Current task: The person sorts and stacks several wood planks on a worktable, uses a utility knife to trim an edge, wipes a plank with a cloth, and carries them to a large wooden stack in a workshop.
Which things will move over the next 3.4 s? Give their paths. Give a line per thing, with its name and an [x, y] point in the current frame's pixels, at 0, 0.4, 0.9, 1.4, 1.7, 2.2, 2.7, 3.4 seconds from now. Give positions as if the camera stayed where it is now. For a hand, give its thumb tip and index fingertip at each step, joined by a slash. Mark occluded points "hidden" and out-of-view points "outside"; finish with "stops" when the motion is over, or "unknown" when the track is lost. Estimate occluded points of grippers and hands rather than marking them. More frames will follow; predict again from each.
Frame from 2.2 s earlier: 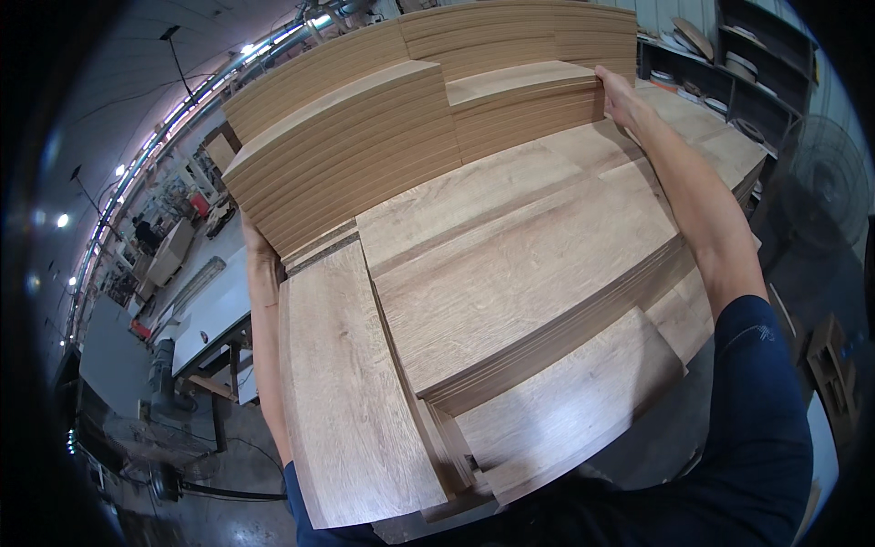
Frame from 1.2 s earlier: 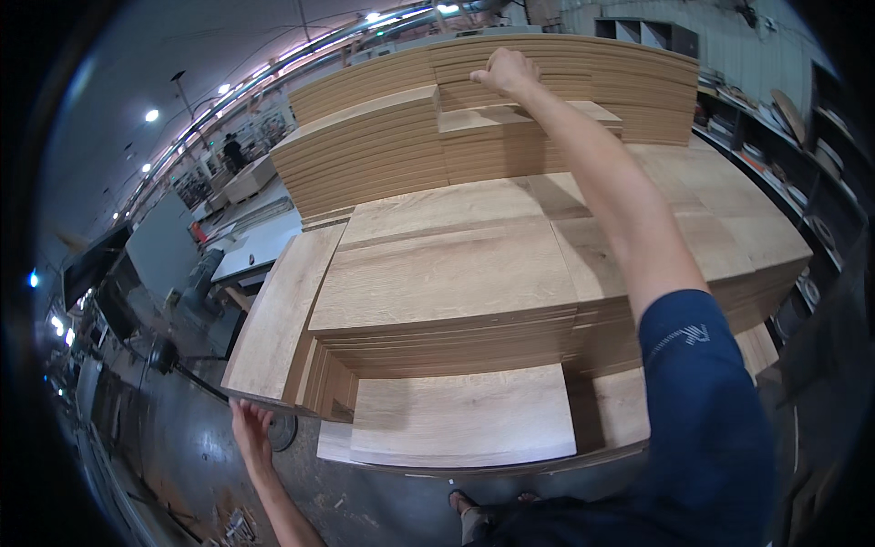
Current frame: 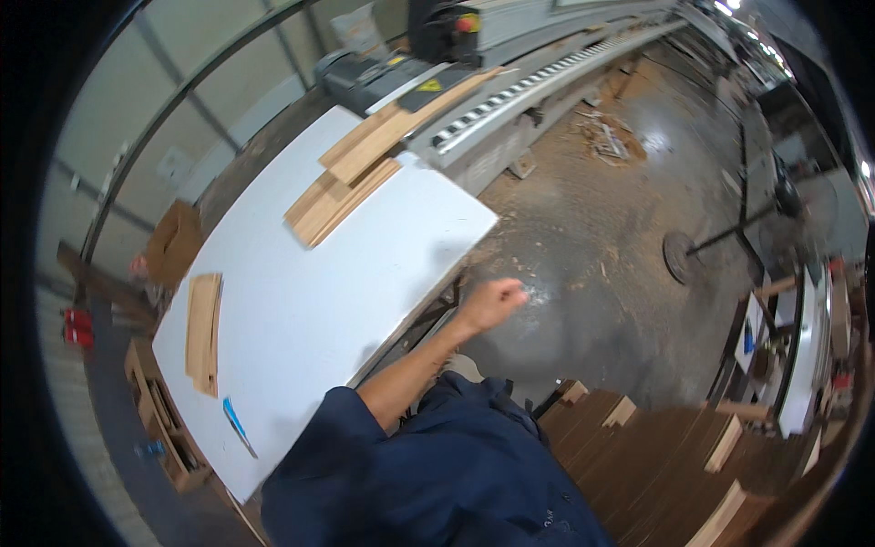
stack of wood planks: [339, 202] [339, 202] [339, 202] [329, 199] [321, 212] [316, 243] [324, 247] [307, 196]
light wood plank: hidden hidden [398, 116] [398, 116] [398, 116] [398, 116] [401, 112] [329, 197]
left hand: [515, 297]/[511, 290] [340, 241]/[327, 233] [323, 203]/[300, 195] [318, 209]/[290, 202] [287, 234]/[283, 248] [265, 289]/[270, 291] [266, 281]/[272, 284] [334, 254]/[296, 210]
right hand: [842, 260]/[835, 245] [506, 194]/[512, 182] [351, 225]/[347, 206] [351, 168]/[360, 151] [357, 175]/[365, 162] [373, 220]/[382, 193] [385, 137]/[381, 145] [312, 294]/[315, 291]

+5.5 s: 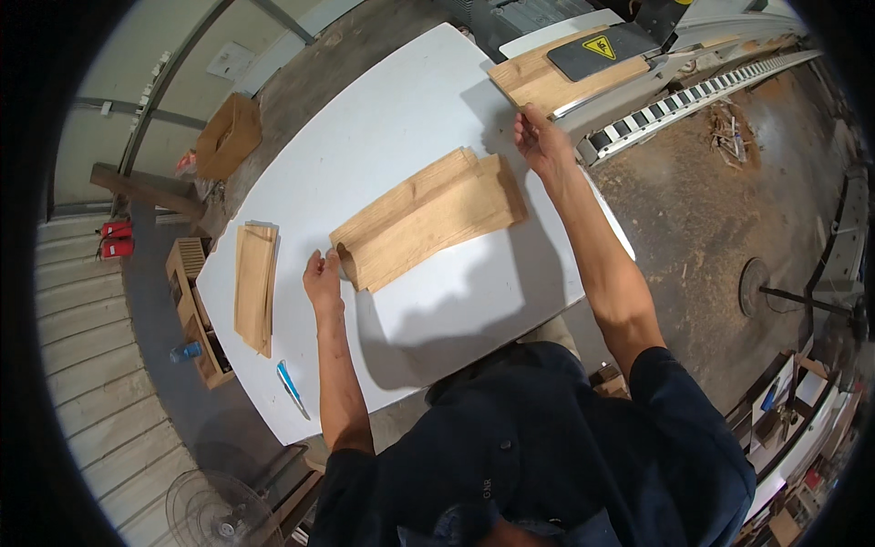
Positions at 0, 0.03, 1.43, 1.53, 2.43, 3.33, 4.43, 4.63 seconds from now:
stack of wood planks: [427, 219] [427, 219] [427, 219] [427, 219] [427, 219] [419, 224] [434, 255] [434, 255]
light wood plank: hidden hidden [611, 79] [611, 79] [494, 186] [401, 224] hidden hidden
right hand: [529, 107]/[524, 117] [528, 108]/[523, 118] [490, 147]/[503, 133] [524, 144]/[530, 135] [459, 267]/[455, 268] [500, 162]/[525, 171] [512, 250]/[539, 179] [506, 252]/[534, 179]

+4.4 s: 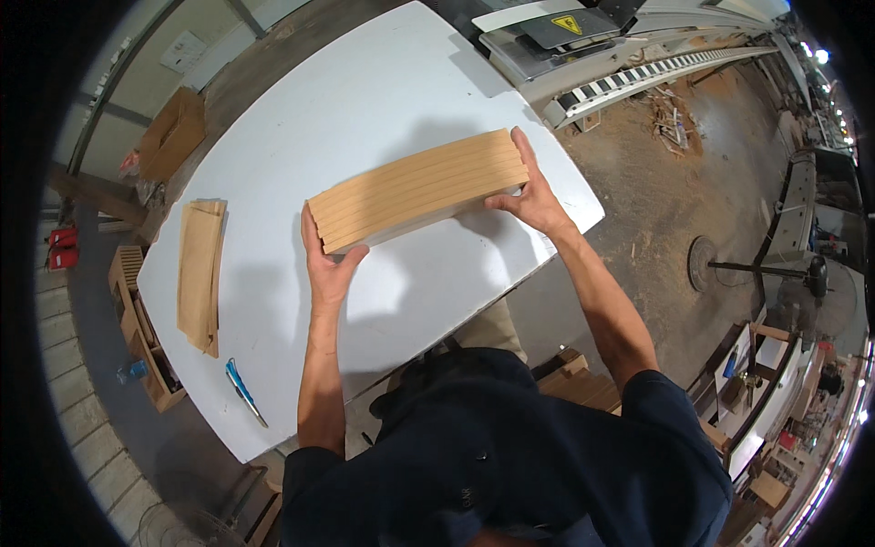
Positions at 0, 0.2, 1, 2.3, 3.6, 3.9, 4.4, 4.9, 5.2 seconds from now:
stack of wood planks: [417, 191] [417, 191] [423, 201] [724, 463] hidden outside stops
left hand: [363, 244]/[316, 206] [365, 242]/[331, 203] [366, 253]/[325, 212] [707, 351]/[730, 307] unknown
right hand: [485, 204]/[510, 133] [480, 206]/[504, 135] [492, 211]/[505, 145] outside unknown

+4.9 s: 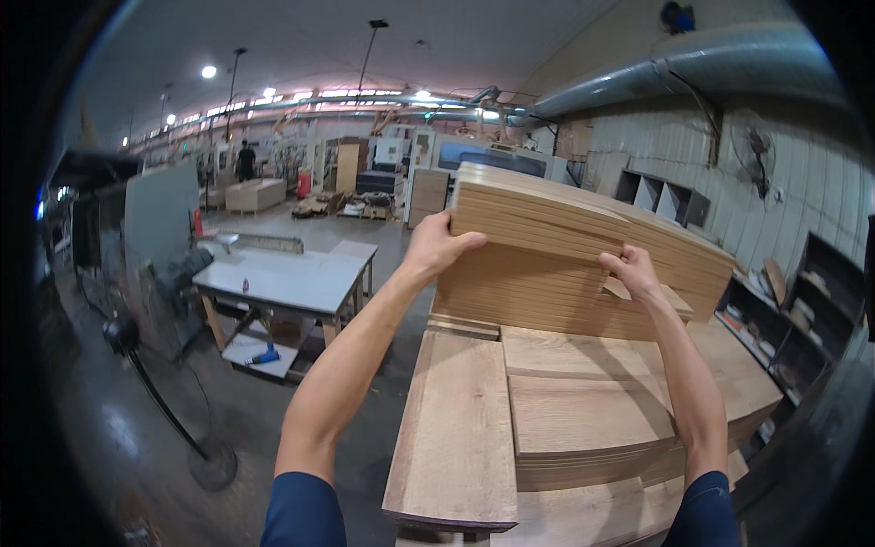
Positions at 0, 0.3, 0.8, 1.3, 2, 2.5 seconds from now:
left hand: [483, 239]/[470, 225] [490, 238]/[472, 227] [487, 232]/[475, 219] [487, 247]/[469, 222] [437, 201]/[462, 204] [458, 201]/[448, 182]
right hand: [601, 256]/[601, 253] [611, 258]/[611, 259] [612, 256]/[611, 257] [648, 222]/[610, 225] stops

